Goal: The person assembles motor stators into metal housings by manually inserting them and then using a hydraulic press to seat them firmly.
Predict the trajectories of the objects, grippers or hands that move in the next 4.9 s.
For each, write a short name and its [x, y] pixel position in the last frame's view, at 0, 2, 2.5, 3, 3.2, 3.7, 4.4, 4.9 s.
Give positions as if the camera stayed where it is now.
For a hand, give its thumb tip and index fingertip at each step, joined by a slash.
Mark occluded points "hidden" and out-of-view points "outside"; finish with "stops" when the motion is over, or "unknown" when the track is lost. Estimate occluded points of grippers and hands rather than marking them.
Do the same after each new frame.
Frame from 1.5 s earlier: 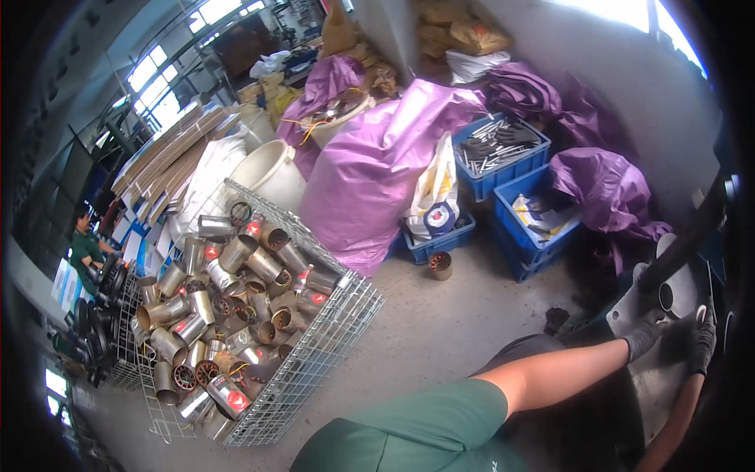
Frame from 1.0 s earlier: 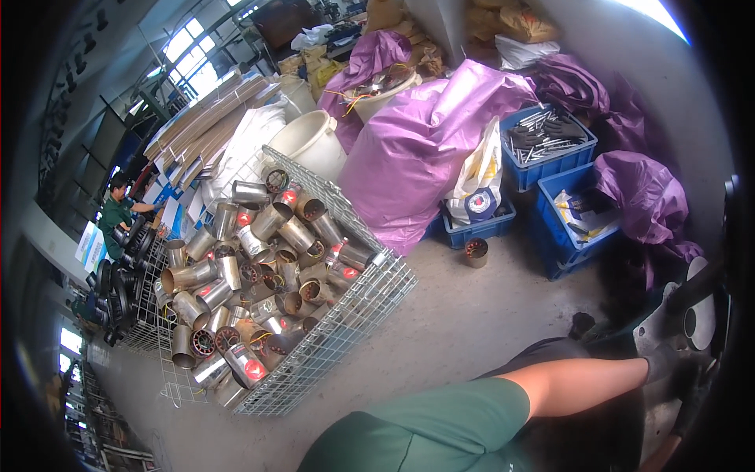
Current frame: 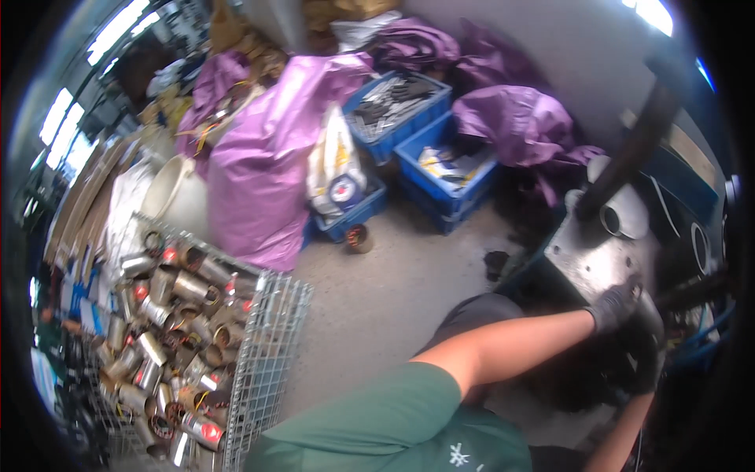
wide thick steel sleeve: [645, 323] [628, 294] [618, 253] [620, 260] [640, 251] stops
narrow thick steel sleeve: hidden [626, 368] [647, 342] [649, 329] stops
copper-wound stator: hidden [588, 259] [588, 259] [588, 259] [588, 259] [585, 258] [622, 334] [623, 344]
left hand: [636, 289]/[638, 271] [633, 341]/[649, 339] [627, 259]/[621, 228] [608, 292]/[613, 271] [622, 295]/[630, 267] [583, 262]/[584, 249] [618, 308]/[620, 311] [614, 325]/[615, 333]
right hand: [652, 336]/[664, 313] [638, 380]/[651, 378] [645, 350]/[668, 336] [641, 357]/[655, 350] [632, 362]/[640, 355] [608, 357]/[612, 341] [607, 370]/[618, 347] [616, 369]/[618, 349]

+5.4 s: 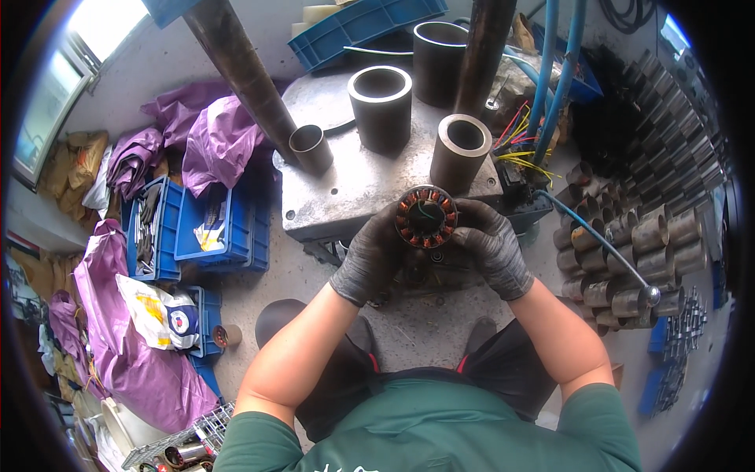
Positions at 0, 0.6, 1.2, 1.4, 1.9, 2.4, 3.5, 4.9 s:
copper-wound stator: [426, 217] [423, 212] [475, 235] [534, 273] [636, 449] outside hidden hidden
left hand: [393, 202]/[427, 201] [424, 250]/[421, 222] [455, 272]/[475, 252] [471, 281]/[487, 268] [454, 287]/[470, 267] [439, 280]/[456, 268] [456, 278]/[464, 259] [391, 230]/[389, 209]
right hand: [458, 232]/[449, 204] [472, 202]/[452, 209] [481, 247]/[484, 222] [541, 277]/[547, 252] [644, 435]/[642, 444] outside [640, 399]/[637, 394] [501, 116]/[509, 97]

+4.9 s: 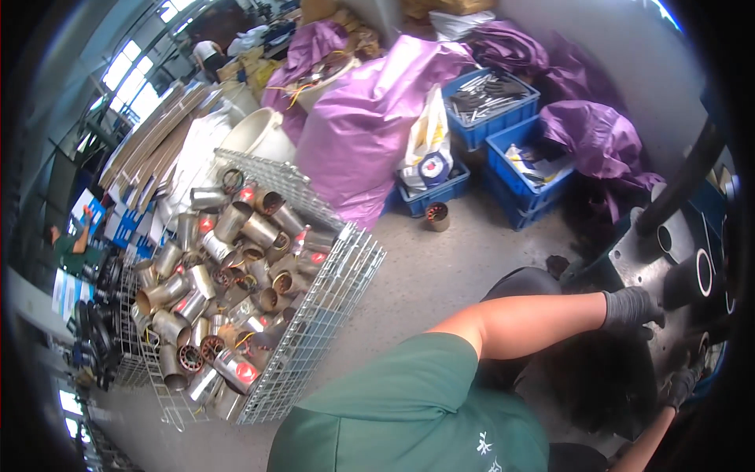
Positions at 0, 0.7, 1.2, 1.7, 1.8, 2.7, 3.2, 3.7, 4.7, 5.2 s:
labeled steel motor housing: hidden hidden hidden hidden hidden [257, 162] [678, 337] [662, 383] [672, 352] [717, 295]
left hand: [644, 336]/[651, 325] [243, 284]/[241, 283] [174, 338]/[164, 346] [189, 350]/[178, 350] [189, 350]/[179, 350] [258, 162]/[233, 138] [673, 319]/[677, 303] [642, 394]/[666, 361] [668, 331]/[672, 339] [664, 351]/[665, 345]
right hand: [691, 354]/[702, 350] [594, 357]/[593, 349] [585, 361]/[587, 346] [586, 369]/[588, 355] [588, 369]/[589, 357] [594, 373]/[596, 359] [651, 366]/[659, 328] [667, 396]/[669, 371] [647, 371]/[689, 370] unknown

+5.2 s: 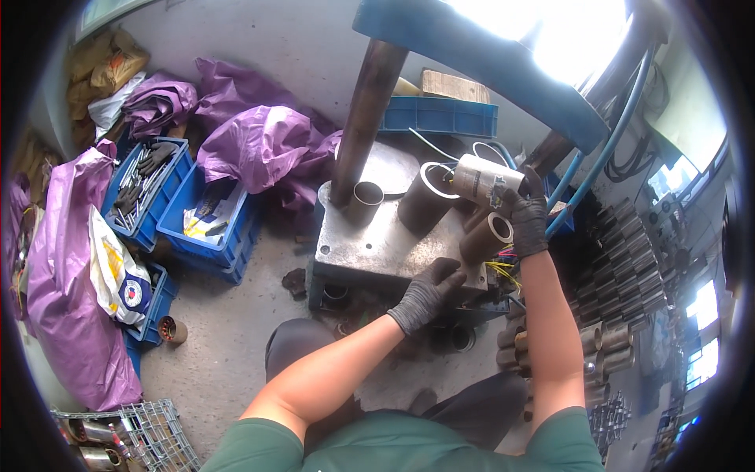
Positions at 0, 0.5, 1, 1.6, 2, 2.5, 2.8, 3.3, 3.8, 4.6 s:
narrow thick steel sleeve: [486, 238] [486, 238] [486, 238] [486, 238] [486, 238] [486, 238] [473, 229] [468, 243] [506, 216] [465, 109]
labeled steel motor housing: [487, 184] [461, 168] [447, 166] [449, 163] stops
blue press lever with ball knob: [553, 333] [553, 333] [553, 333] [553, 333] [553, 333] [555, 335] [563, 304] stops
left hand: [460, 275]/[457, 265] [466, 323]/[461, 299] [460, 329]/[456, 307] [453, 340]/[452, 319] [448, 331]/[449, 312] [449, 297]/[452, 274] [458, 243]/[441, 199] [471, 251]/[459, 226] [478, 216]/[460, 164] [474, 118]/[464, 101]
right hand: [500, 188]/[518, 166] [458, 146]/[474, 128] [449, 139]/[459, 134] [439, 140]/[456, 134] [508, 211]/[508, 185] [571, 357]/[570, 347] [579, 305]/[585, 297] [593, 270]/[596, 258] [600, 258]/[605, 254] [595, 280]/[595, 278]

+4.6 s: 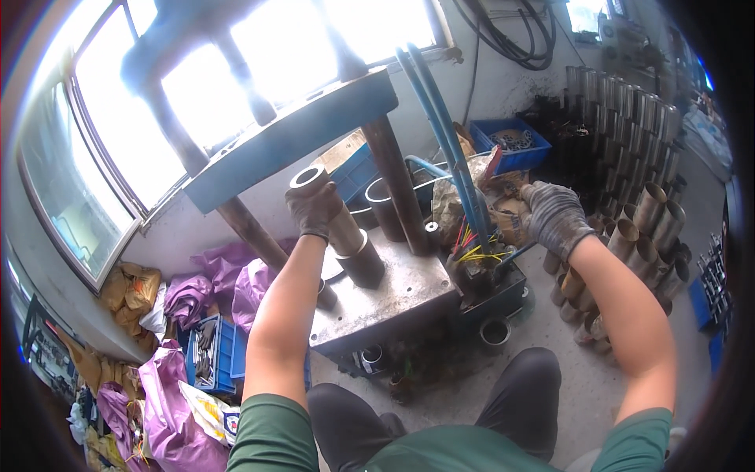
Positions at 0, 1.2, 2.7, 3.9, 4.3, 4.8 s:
narrow thick steel sleeve: [314, 192] [311, 209] [320, 174] [321, 197] [318, 203] hidden
labeled steel motor housing: [341, 229] [341, 229] [340, 228] [340, 229] [339, 230] [326, 230]
blue press lever with ball knob: [521, 250] [522, 280] [531, 300] [525, 304] [525, 304] [517, 297]
left hand: [332, 185]/[320, 179] [308, 223]/[287, 218] [333, 185]/[316, 186] [345, 199]/[336, 193] [339, 205]/[321, 200] [335, 209]/[320, 201]
right hand: [524, 206]/[529, 201] [553, 291]/[554, 277] [544, 335]/[565, 350] [535, 351]/[552, 350] [531, 351]/[548, 351] [527, 337]/[542, 333]

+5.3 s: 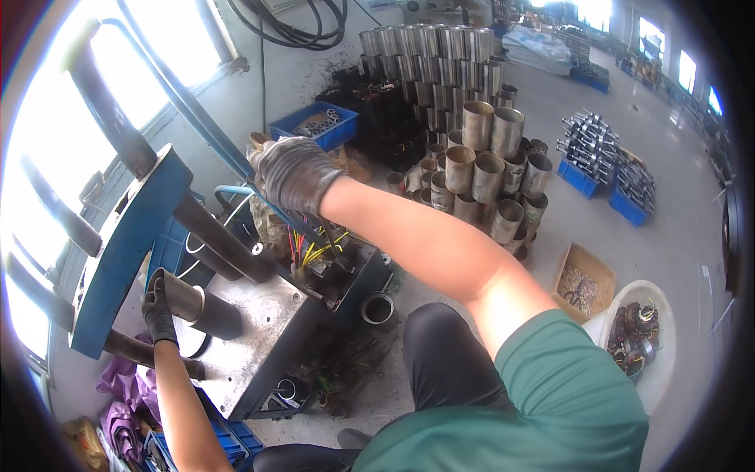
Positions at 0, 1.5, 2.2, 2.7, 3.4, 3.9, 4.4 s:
labeled steel motor housing: [176, 296] [204, 366] [231, 369] [264, 349] [257, 359] [250, 363] [272, 355]
blue press lever with ball knob: [304, 227] [337, 277] [355, 272] stops
left hand: [162, 281]/[163, 280] [217, 360]/[209, 370] [207, 386]/[206, 362] [240, 362]/[250, 339] [229, 367]/[258, 344] [219, 379]/[257, 344] [303, 374]/[247, 346]
right hand: [264, 175]/[268, 168] [351, 324]/[328, 318] [287, 346]/[281, 354] [282, 352]/[281, 339] [289, 372]/[276, 348] [290, 321]/[284, 313] [287, 327]/[282, 321]

